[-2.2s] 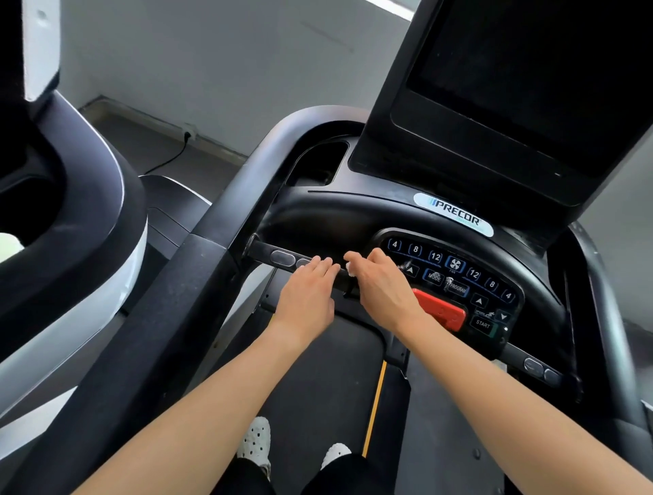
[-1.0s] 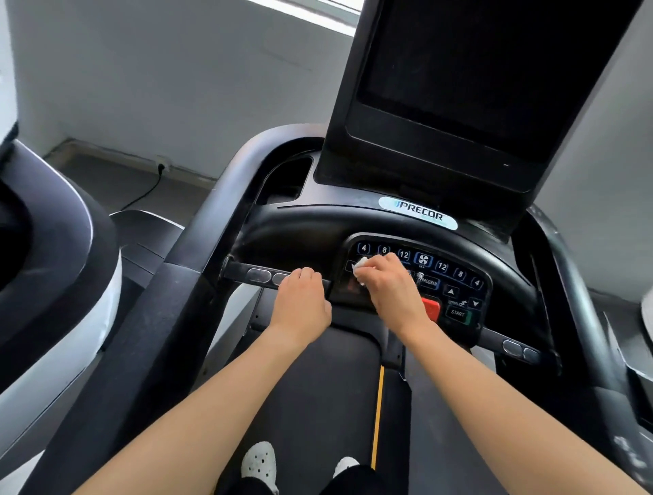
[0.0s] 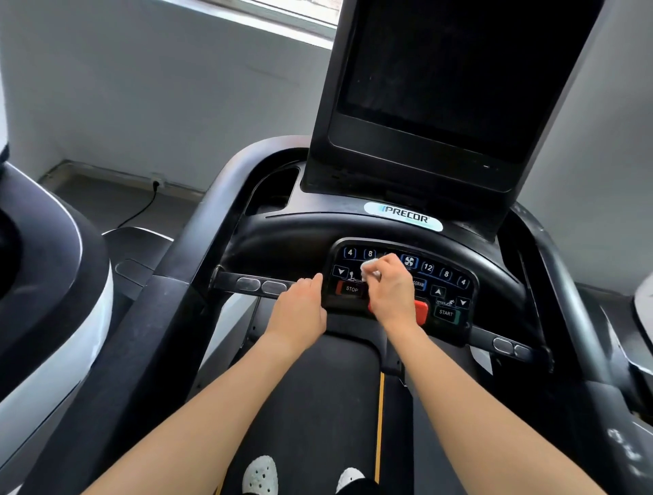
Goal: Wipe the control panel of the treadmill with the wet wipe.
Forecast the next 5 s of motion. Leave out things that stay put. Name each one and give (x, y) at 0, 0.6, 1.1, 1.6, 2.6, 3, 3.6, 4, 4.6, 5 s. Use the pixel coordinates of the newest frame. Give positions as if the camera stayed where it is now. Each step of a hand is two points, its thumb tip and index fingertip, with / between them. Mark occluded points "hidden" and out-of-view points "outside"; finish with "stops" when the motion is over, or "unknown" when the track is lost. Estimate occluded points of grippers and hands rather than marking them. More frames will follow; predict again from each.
white wet wipe: (368, 267) (355, 285) (324, 279) (327, 284) (334, 263) (343, 272) (394, 278) (375, 270) (390, 260) (379, 257)
left hand: (316, 304)/(317, 275) (314, 304)/(316, 272) (310, 303)/(318, 284) (314, 300)/(315, 276) (325, 293)/(318, 281) (333, 298)/(318, 275) (348, 309)/(343, 272) (345, 305)/(343, 271) stops
right hand: (368, 276)/(362, 278) (355, 292)/(352, 292) (325, 292)/(318, 288) (334, 295)/(328, 293) (348, 281)/(333, 269) (351, 288)/(340, 280) (401, 291)/(392, 283) (382, 292)/(373, 274) (397, 275)/(388, 270) (386, 274)/(380, 271)

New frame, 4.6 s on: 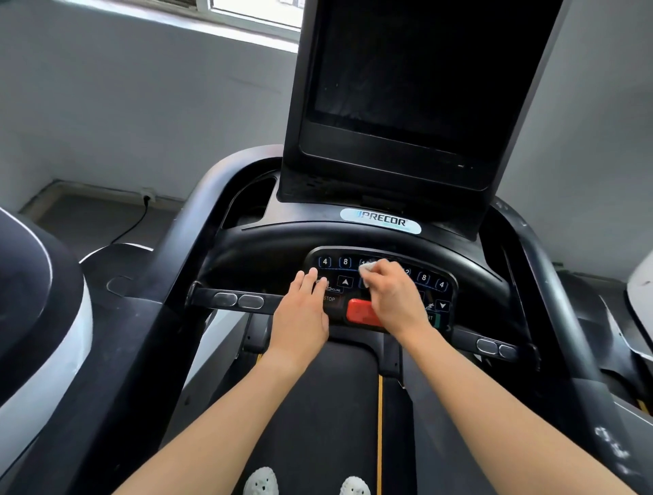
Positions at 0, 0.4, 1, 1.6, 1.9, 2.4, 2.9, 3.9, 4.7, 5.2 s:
white wet wipe: (366, 267) (354, 265) (392, 264) (434, 274) (404, 261) (393, 254) (385, 253) (374, 252) (398, 257) (412, 274)
left hand: (319, 312)/(321, 279) (317, 316)/(320, 283) (340, 312)/(336, 286) (356, 307)/(354, 276) (357, 308)/(355, 279) (356, 308)/(354, 280) (357, 307)/(354, 280) (356, 306)/(354, 282) (356, 306)/(353, 283) (356, 304)/(351, 286)
right hand: (374, 282)/(365, 277) (363, 281)/(357, 278) (396, 275)/(391, 275) (435, 282)/(430, 283) (405, 271)/(403, 269) (392, 263)/(390, 259) (385, 259)/(383, 257) (373, 263)/(371, 258) (395, 267)/(394, 261) (409, 285)/(408, 280)

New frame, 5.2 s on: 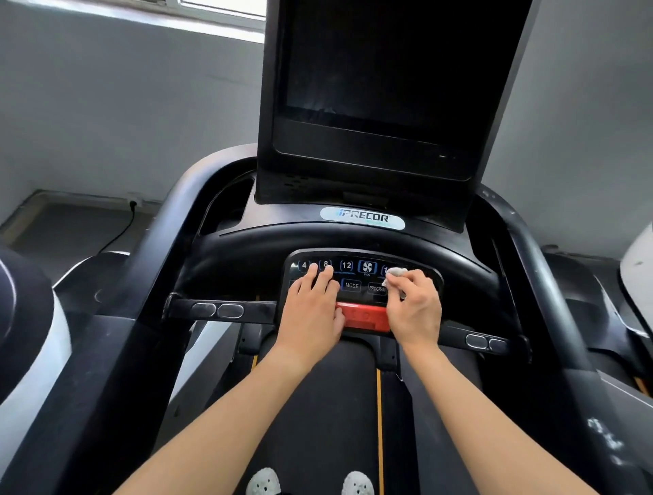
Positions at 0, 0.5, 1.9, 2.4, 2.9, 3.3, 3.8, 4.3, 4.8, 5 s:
white wet wipe: (395, 272) (404, 281) (427, 281) (399, 305) (388, 290) (395, 295) (389, 292) (407, 314) (402, 312) (400, 320)
left hand: (338, 308)/(333, 289) (336, 310)/(332, 291) (367, 313)/(365, 292) (370, 312)/(364, 290) (364, 315)/(354, 294) (367, 314)/(355, 297) (365, 315)/(355, 299) (365, 321)/(359, 308) (364, 327)/(360, 307) (367, 327)/(360, 308)
right hand: (393, 284)/(391, 278) (404, 296)/(400, 288) (426, 292)/(422, 288) (403, 318)/(398, 317) (390, 302)/(386, 304) (394, 307)/(391, 302) (387, 302)/(384, 300) (404, 324)/(402, 323) (396, 323)/(395, 319) (394, 329)/(394, 327)

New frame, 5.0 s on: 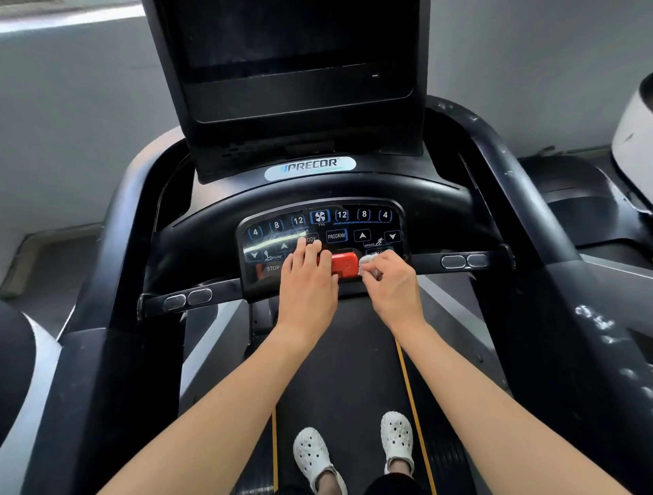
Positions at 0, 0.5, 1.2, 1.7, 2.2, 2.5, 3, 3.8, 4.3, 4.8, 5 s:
white wet wipe: (366, 260) (366, 253) (365, 246) (365, 251) (394, 252) (402, 245) (408, 228) (408, 208) (408, 207) (409, 211) (413, 249)
left hand: (333, 276)/(323, 259) (334, 275)/(325, 259) (332, 278)/(323, 257) (333, 279)/(323, 255) (351, 276)/(341, 249) (359, 275)/(348, 246) (366, 271)/(353, 230) stops
right hand: (362, 271)/(362, 269) (365, 264)/(361, 266) (366, 256)/(361, 259) (366, 260)/(361, 261) (396, 261)/(390, 261) (403, 256)/(399, 256) (404, 238)/(402, 240) (406, 214)/(401, 217) (404, 209)/(403, 212) (403, 218)/(402, 222) (410, 260)/(411, 266)

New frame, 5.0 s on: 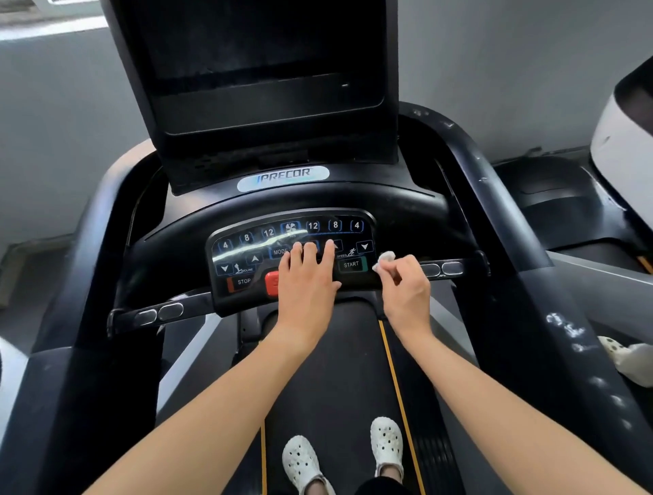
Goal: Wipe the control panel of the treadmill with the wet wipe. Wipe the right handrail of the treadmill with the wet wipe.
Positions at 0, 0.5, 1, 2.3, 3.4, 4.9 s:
white wet wipe: (385, 259) (385, 263) (387, 272) (376, 217) (451, 183) (413, 111)
left hand: (338, 282)/(324, 242) (337, 282)/(324, 241) (337, 282)/(325, 241) (379, 225)/(361, 211) (415, 215)/(403, 195) (405, 129)/(393, 125)
right hand: (382, 270)/(382, 277) (385, 277)/(385, 279) (386, 285)/(387, 286) (389, 226)/(381, 231) (455, 190)/(446, 189) (423, 132)/(414, 111)

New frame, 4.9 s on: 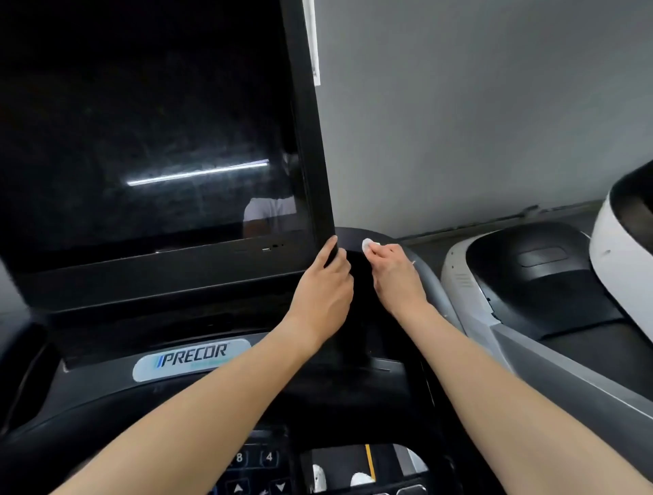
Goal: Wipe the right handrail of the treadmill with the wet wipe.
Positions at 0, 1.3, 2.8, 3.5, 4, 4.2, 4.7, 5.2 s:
white wet wipe: (367, 245) (378, 247) (393, 240) (409, 247) (412, 264) (405, 255) (403, 269) (419, 265)
left hand: (348, 288)/(338, 275) (364, 276)/(369, 243) (371, 277)/(374, 247) (371, 279)/(376, 247) (373, 283)/(377, 249) (377, 294)/(390, 258) (380, 298)/(392, 259) (382, 293)/(392, 257)
right hand: (380, 269)/(368, 245) (389, 267)/(382, 253) (408, 262)/(392, 246) (422, 258)/(410, 247) (429, 290)/(415, 269) (412, 272)/(403, 261) (409, 282)/(405, 276) (435, 283)/(423, 272)

